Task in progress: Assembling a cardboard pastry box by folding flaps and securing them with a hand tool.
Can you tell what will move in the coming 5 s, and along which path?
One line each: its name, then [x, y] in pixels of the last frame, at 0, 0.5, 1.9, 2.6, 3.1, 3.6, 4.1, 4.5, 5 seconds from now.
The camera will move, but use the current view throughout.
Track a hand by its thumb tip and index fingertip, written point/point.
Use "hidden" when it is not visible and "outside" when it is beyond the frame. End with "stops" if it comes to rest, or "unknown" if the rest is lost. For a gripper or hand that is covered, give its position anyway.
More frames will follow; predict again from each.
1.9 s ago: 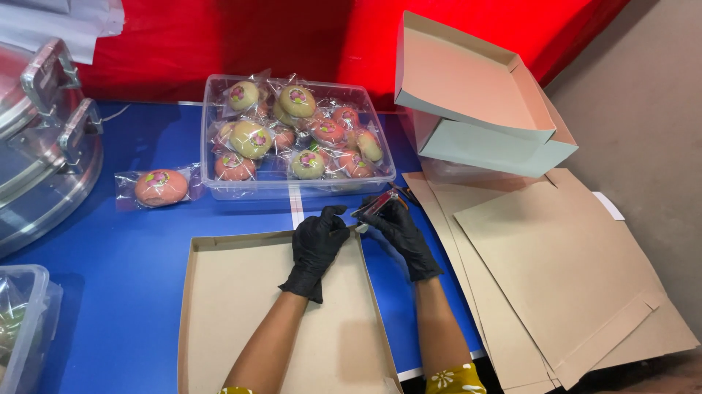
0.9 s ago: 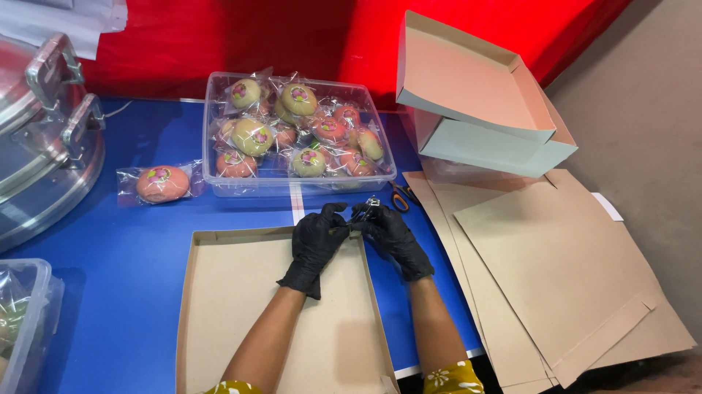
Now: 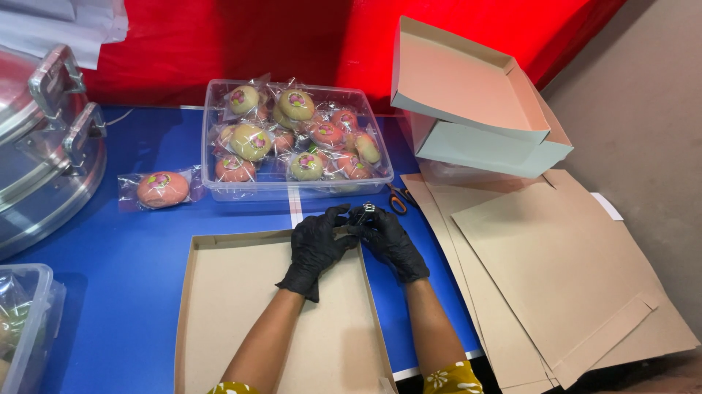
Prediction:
shallow brown cardboard box tray: [282, 322] [280, 322] [279, 324] [205, 317] [268, 320] [277, 347] [283, 345] [269, 329] [322, 303]
small metal stapler: [364, 216] [364, 216] [376, 207] [358, 232] [352, 225] [334, 249] [335, 232] [342, 229] [398, 201]
left hand: [357, 241]/[348, 208] [356, 241]/[354, 202] [337, 227]/[348, 201] [250, 196]/[248, 195] [247, 206]/[241, 201] [244, 234]/[242, 231] [319, 234]/[325, 225] [301, 216]/[300, 208] [241, 217]/[240, 216]
right hand: [348, 228]/[350, 221] [348, 227]/[352, 223] [367, 211]/[366, 204] [344, 264]/[341, 243] [341, 240]/[349, 228] [325, 267]/[334, 256] [332, 245]/[336, 235] [330, 241]/[335, 231] [379, 202]/[387, 215]

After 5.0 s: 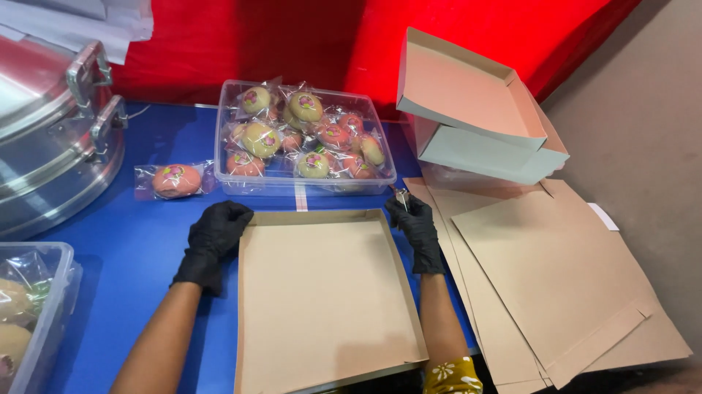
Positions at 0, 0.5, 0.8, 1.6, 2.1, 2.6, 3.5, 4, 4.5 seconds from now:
shallow brown cardboard box tray: [325, 295] [338, 298] [349, 305] [352, 305] [352, 302] [353, 303] [353, 302] [348, 302] [346, 301]
small metal stapler: [401, 199] [359, 195] [272, 225] [313, 223] [301, 240] [294, 229] [286, 220] [283, 221] [281, 226]
left hand: [251, 209]/[249, 208] [262, 217]/[257, 215] [270, 228]/[269, 221] [271, 221]/[268, 223] [269, 219]/[268, 219] [268, 218]/[265, 220] [268, 220]/[268, 219] [276, 231]/[278, 208] [280, 233]/[273, 216]
right hand: [383, 199]/[390, 212] [330, 219]/[340, 199] [267, 240]/[276, 224] [307, 209]/[298, 219] [285, 267]/[286, 241] [275, 239]/[285, 213] [267, 230]/[276, 230] [260, 227]/[272, 222] [267, 231]/[272, 215]

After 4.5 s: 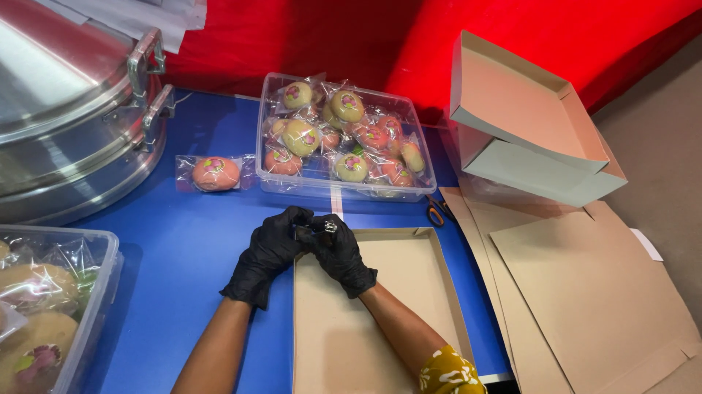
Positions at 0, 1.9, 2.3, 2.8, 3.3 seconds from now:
shallow brown cardboard box tray: [378, 315] [349, 301] [350, 300] [340, 291] [334, 303]
small metal stapler: [318, 232] hidden hidden [420, 258] [488, 238]
left hand: [315, 238]/[309, 220] [272, 220]/[272, 206] [279, 225]/[258, 193] [278, 259]/[276, 216] [277, 261]/[285, 216]
right hand: [303, 236]/[310, 220] outside/[301, 388] outside [408, 264]/[415, 242] [501, 250]/[496, 248]

